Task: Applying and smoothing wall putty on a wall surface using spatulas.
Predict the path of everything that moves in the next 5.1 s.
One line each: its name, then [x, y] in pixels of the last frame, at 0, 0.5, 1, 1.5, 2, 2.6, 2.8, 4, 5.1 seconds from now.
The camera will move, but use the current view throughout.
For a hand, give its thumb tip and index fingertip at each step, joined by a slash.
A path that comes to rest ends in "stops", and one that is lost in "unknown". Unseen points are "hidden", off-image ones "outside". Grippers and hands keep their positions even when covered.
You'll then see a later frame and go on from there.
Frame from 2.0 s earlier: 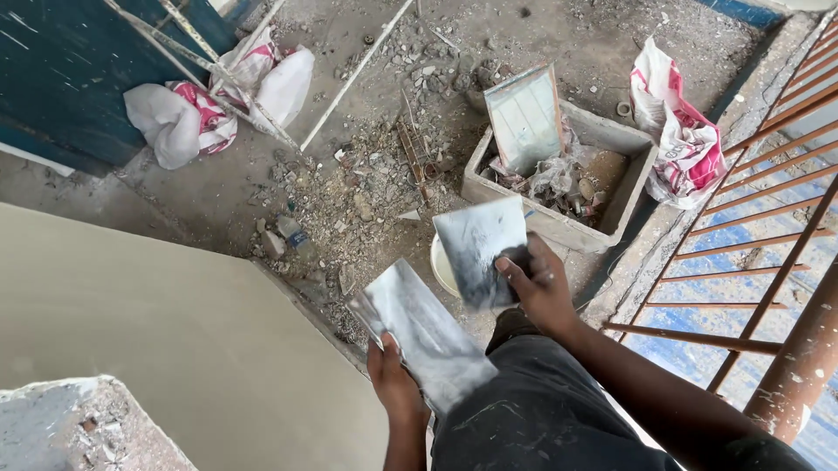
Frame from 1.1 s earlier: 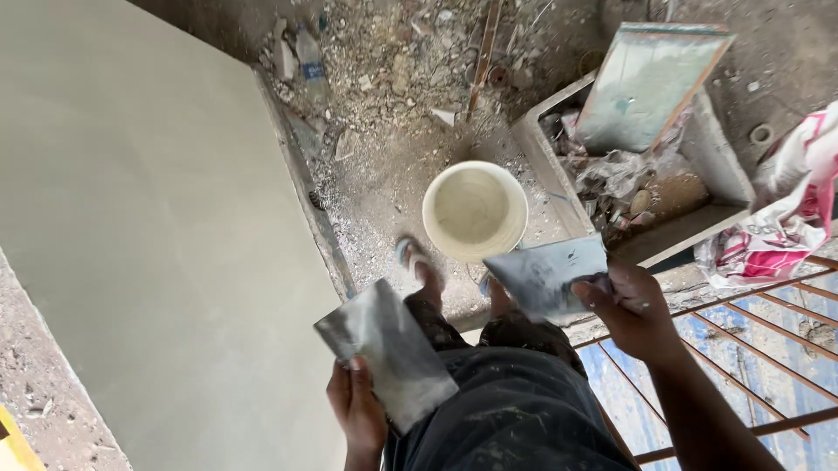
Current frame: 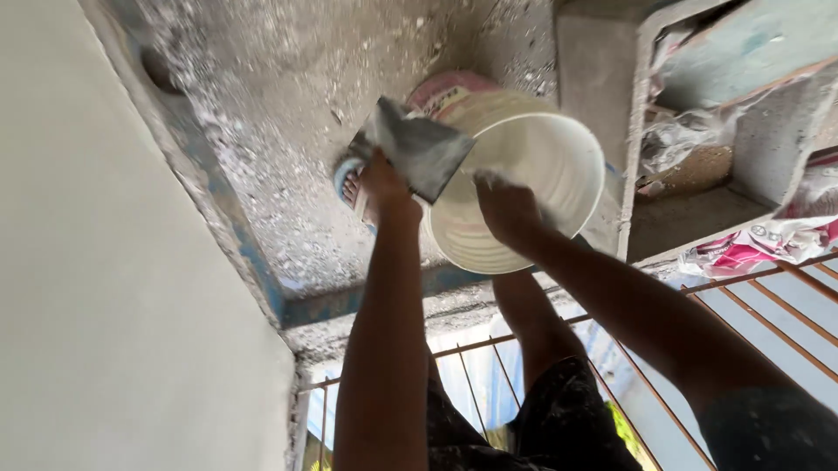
large rectangular steel putty blade: [412, 148] [418, 128] [401, 158] [394, 167] [359, 169] [374, 147] [387, 148] [526, 217] [479, 234]
smaller steel putty blade: [487, 179] [457, 195] [434, 207] [417, 217] [424, 189] [433, 153] [443, 157] [534, 234] [620, 330]
white and pink plastic bucket: [508, 177] [508, 177] [508, 177] [500, 176] [483, 185] [488, 187] [496, 186] stops
left hand: [370, 151]/[390, 153] [379, 134]/[400, 149] [374, 151]/[389, 154] [385, 157]/[394, 158] [351, 158]/[366, 169] [370, 142]/[382, 141] [373, 147]/[383, 140] [514, 238]/[510, 230] [462, 223]/[455, 232]
right hand: [499, 216]/[484, 182] [449, 178]/[443, 158] [439, 184]/[443, 170] [419, 165]/[420, 162] [450, 152]/[438, 152] [456, 135]/[445, 124] [455, 149]/[454, 141] [544, 264]/[531, 227] [629, 358]/[622, 323]

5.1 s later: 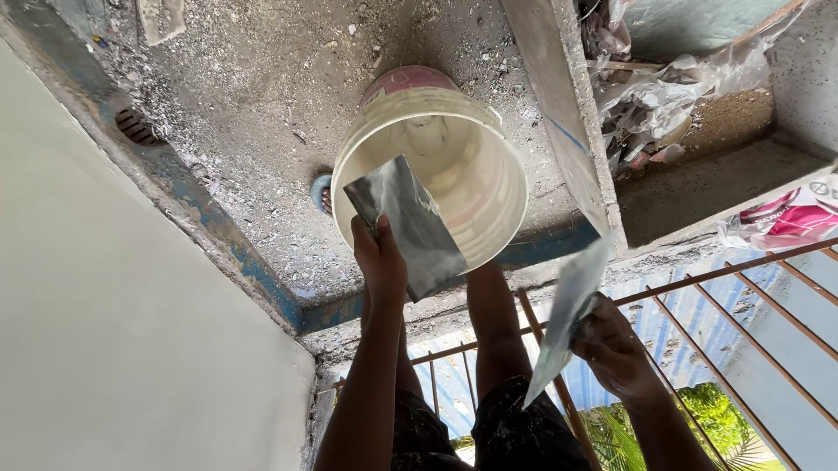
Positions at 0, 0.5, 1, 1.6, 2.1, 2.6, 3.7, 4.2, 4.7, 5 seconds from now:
large rectangular steel putty blade: [406, 226] [421, 258] [421, 323] [393, 286] [407, 277] [383, 237] [389, 258] [409, 256] [359, 251] [376, 257]
smaller steel putty blade: [568, 318] [524, 301] [486, 214] [496, 312] [475, 262] [478, 291] [495, 273] [469, 279] [547, 288] [461, 306]
left hand: [381, 218]/[383, 226] [427, 266]/[442, 273] [409, 297]/[425, 306] [369, 268]/[387, 256] [383, 273]/[356, 256] [354, 238]/[311, 224] [363, 255]/[364, 240] [382, 254]/[382, 248] [336, 261]/[329, 242] [358, 272]/[341, 259]
right hand: [579, 349]/[570, 310] [528, 311]/[532, 294] [493, 240]/[498, 232] [515, 314]/[501, 282] [487, 307]/[485, 280] [502, 311]/[490, 288] [515, 307]/[493, 270] [492, 327]/[481, 309] [556, 315]/[550, 300] [508, 320]/[483, 304]

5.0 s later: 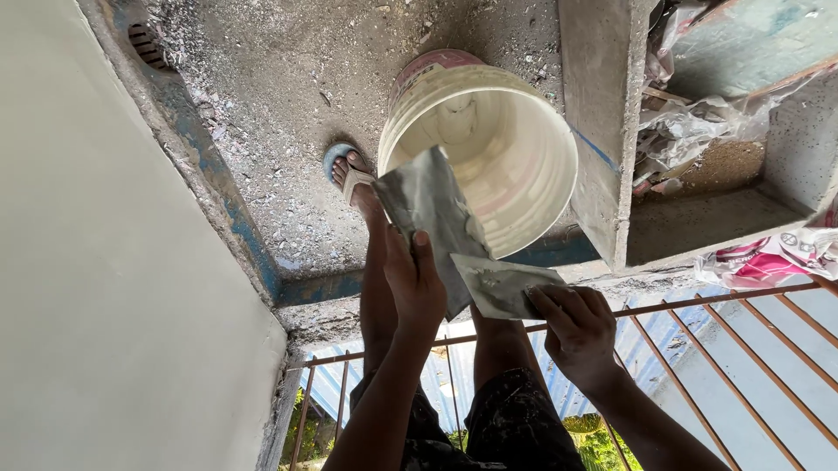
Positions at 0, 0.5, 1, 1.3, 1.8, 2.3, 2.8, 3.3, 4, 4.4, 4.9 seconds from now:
large rectangular steel putty blade: [432, 225] [454, 303] [432, 263] [443, 245] [420, 225] [432, 225] [457, 336] [443, 328] [427, 327] [409, 326] [428, 305]
smaller steel putty blade: [508, 287] [522, 228] [556, 285] [512, 308] [556, 273] [509, 306] [525, 263] [512, 239] [509, 273] [499, 226] [490, 282]
left hand: [415, 236]/[392, 222] [421, 283]/[430, 279] [405, 256]/[408, 237] [411, 243]/[404, 228] [395, 227]/[383, 201] [406, 224]/[394, 208] [434, 349]/[427, 350] [409, 313]/[414, 301] [403, 321]/[395, 307] [383, 314]/[383, 316] [403, 292]/[399, 277]
right hand: [552, 306]/[534, 287] [535, 246]/[532, 236] [563, 314]/[564, 286] [515, 339]/[512, 317] [561, 302]/[562, 284] [534, 324]/[521, 304] [569, 286]/[557, 275] [527, 243]/[527, 241] [559, 300]/[541, 282] [520, 226]/[523, 228] [508, 298]/[497, 282]

